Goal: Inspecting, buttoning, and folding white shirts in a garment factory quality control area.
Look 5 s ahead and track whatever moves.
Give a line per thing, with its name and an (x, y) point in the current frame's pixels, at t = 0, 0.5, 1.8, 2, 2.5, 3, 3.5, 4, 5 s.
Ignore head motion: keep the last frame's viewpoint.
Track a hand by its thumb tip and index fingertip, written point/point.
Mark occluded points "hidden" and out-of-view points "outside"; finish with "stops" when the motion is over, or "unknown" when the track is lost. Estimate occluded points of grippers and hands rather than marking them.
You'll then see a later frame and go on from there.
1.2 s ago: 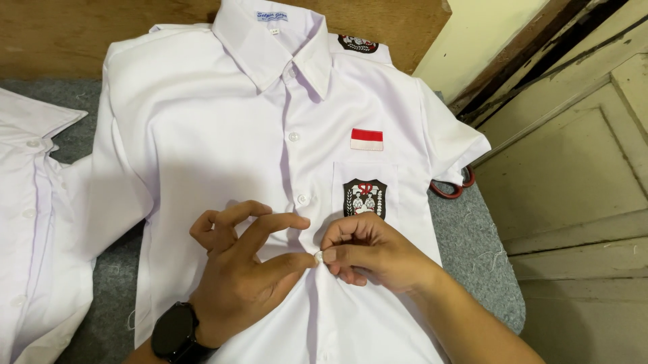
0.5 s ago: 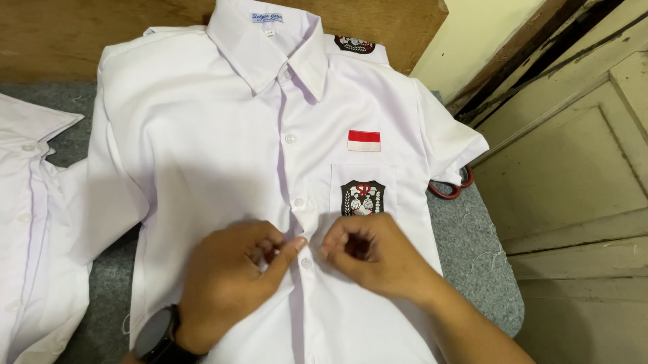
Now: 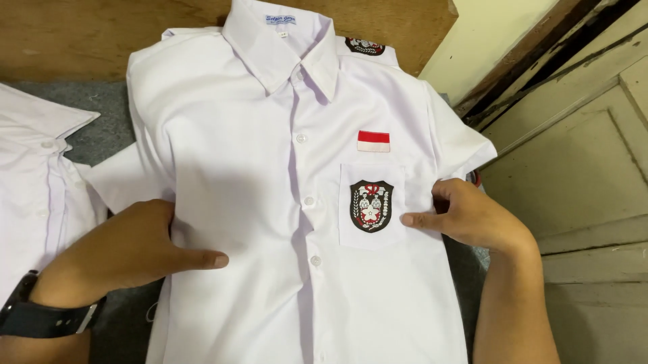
white short-sleeved shirt with flag patch and pocket crest: (295, 212) (299, 186) stops
left hand: (222, 253)/(193, 227) (209, 232)/(193, 191) (325, 277)/(308, 267) (306, 267)/(317, 259) (325, 263)/(324, 263) (319, 267)/(317, 270) (342, 272)/(338, 292) (341, 266)/(334, 281) (334, 260)/(322, 279)
right hand: (402, 217)/(449, 215) (412, 201)/(407, 191) (317, 266)/(324, 272) (341, 274)/(370, 266) (353, 254)/(382, 254) (365, 250)/(364, 232) (345, 268)/(345, 234) (345, 267)/(360, 233) (338, 269)/(347, 264)

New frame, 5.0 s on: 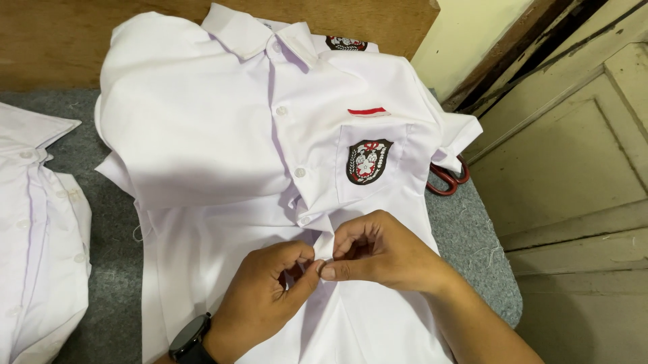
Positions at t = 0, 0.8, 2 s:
left hand: (320, 262)/(308, 282) (312, 281)/(308, 269) (316, 269)/(313, 277)
right hand: (323, 272)/(332, 266) (350, 248)/(356, 249) (329, 271)/(332, 275)

